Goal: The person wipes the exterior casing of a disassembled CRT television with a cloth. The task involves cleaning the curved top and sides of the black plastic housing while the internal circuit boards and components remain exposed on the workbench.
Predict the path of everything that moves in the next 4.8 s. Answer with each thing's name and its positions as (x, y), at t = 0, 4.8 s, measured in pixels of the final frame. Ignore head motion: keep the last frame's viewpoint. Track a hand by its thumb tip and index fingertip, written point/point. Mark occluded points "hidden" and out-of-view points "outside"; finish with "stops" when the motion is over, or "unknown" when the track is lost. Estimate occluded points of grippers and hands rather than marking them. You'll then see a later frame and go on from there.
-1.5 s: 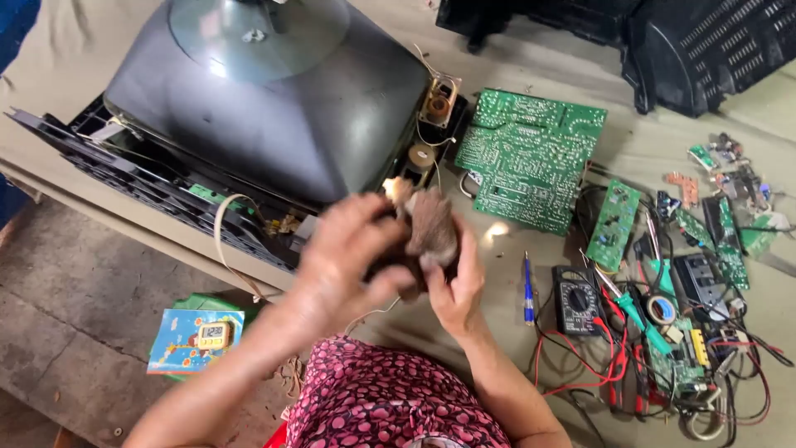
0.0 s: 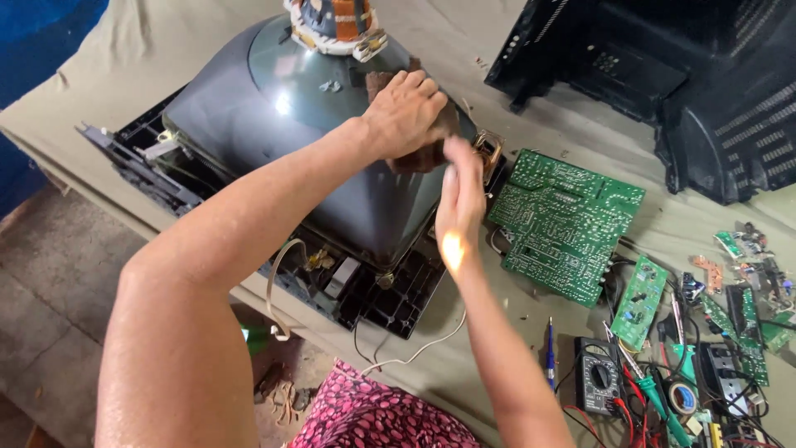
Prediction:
brown cleaning cloth: (413, 129) (320, 120)
left hand: (448, 133)/(437, 103) (321, 152)/(319, 97)
right hand: (455, 171)/(449, 146) (333, 178)/(331, 134)

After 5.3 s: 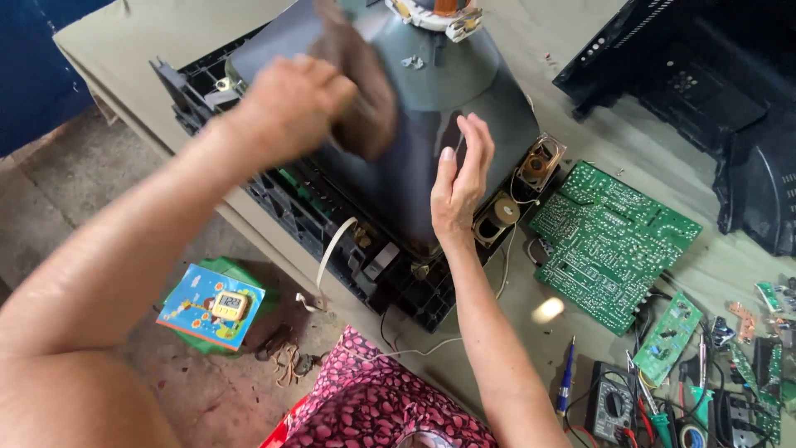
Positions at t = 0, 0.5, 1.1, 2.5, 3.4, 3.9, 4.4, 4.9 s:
brown cleaning cloth: (358, 90) outside (266, 13) (412, 60) outside outside (314, 75) (434, 128)
left hand: (325, 108)/(346, 94) outside outside (396, 102)/(431, 68) outside outside (311, 43)/(300, 50) (415, 108)/(385, 136)
right hand: (457, 149)/(463, 122) (438, 131)/(445, 108) (440, 126)/(448, 103) (454, 135)/(458, 115) (455, 133)/(460, 111) (459, 127)/(464, 105) (462, 142)/(465, 120) (417, 167)/(440, 130)

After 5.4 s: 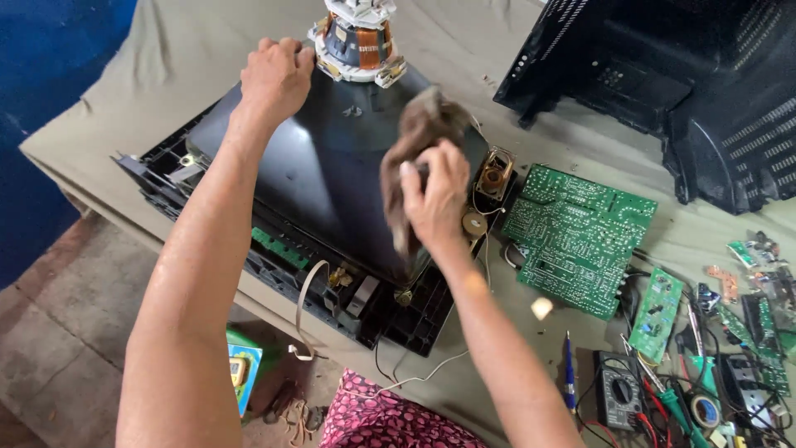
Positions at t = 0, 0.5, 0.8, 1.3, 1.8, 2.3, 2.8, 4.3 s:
brown cleaning cloth: (418, 149) (432, 127) (402, 116) (447, 151) (417, 109) (443, 88) (448, 151) (452, 169)
left hand: (302, 46)/(298, 59) (302, 51)/(307, 55) (292, 62)/(307, 42) (295, 51)/(289, 54) (298, 61)/(286, 58) (301, 56)/(289, 53) stops
right hand: (408, 160)/(420, 160) (441, 117)/(454, 97) (412, 103)/(415, 80) (454, 147)/(469, 129) (420, 89)/(431, 68) (433, 52)/(429, 64) (448, 155)/(461, 136) (457, 145)/(476, 130)

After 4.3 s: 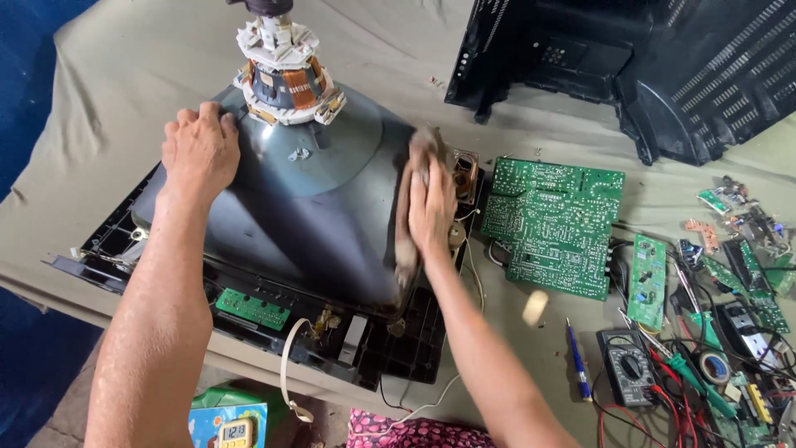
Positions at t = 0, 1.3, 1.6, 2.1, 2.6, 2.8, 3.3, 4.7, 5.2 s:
brown cleaning cloth: (413, 199) (371, 167) (367, 206) (376, 186) (355, 167) (366, 150) (360, 214) (385, 163) (350, 202)
right hand: (413, 175)/(429, 154) (358, 181)/(369, 150) (344, 244)/(347, 214) (363, 207)/(377, 175) (351, 167)/(357, 134) (366, 122)/(370, 99) (337, 254)/(345, 221) (377, 160)/(389, 131) (328, 233)/(339, 195)

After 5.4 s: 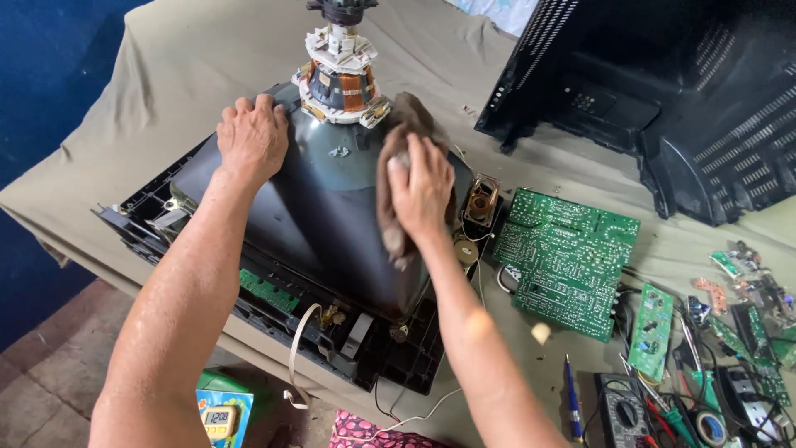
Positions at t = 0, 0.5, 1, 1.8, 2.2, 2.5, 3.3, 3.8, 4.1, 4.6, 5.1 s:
brown cleaning cloth: (400, 168) (419, 218) (424, 166) (407, 153) (444, 185) (437, 221) (430, 179) (403, 214) (417, 174) (414, 222) (428, 183)
right hand: (392, 164)/(408, 137) (407, 230)/(425, 204) (425, 135)/(430, 119) (406, 134)/(407, 110) (451, 160)/(462, 150) (436, 219)/(454, 197) (435, 154)/(447, 140) (375, 248)/(389, 215) (409, 173)/(426, 148) (391, 247)/(409, 216) (434, 152)/(444, 138)

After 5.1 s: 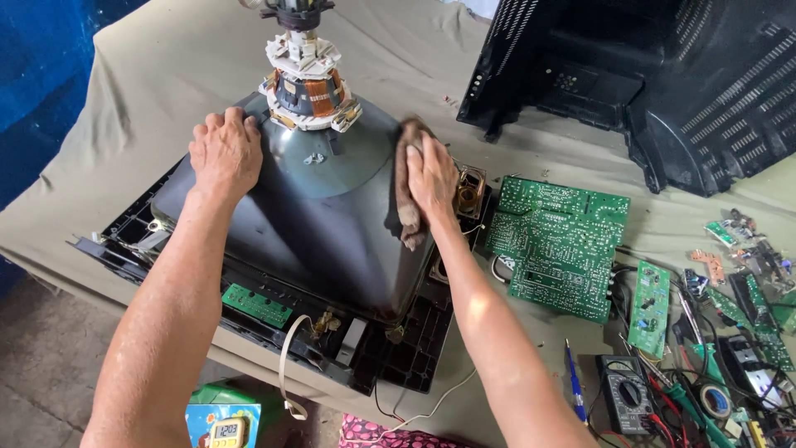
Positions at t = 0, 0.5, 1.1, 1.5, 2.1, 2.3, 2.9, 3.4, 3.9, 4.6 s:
brown cleaning cloth: (408, 180) (380, 215) (404, 203) (373, 189) (422, 196) (409, 227) (377, 154) (419, 207) (374, 191) (412, 214)
right hand: (410, 148)/(420, 133) (355, 248)/(368, 211) (396, 203)/(412, 177) (360, 195)/(368, 167) (423, 176)/(435, 160) (398, 239)/(415, 213) (371, 137)/(375, 112) (419, 193)/(434, 173) (352, 211)/(367, 178) (410, 210)/(426, 186)

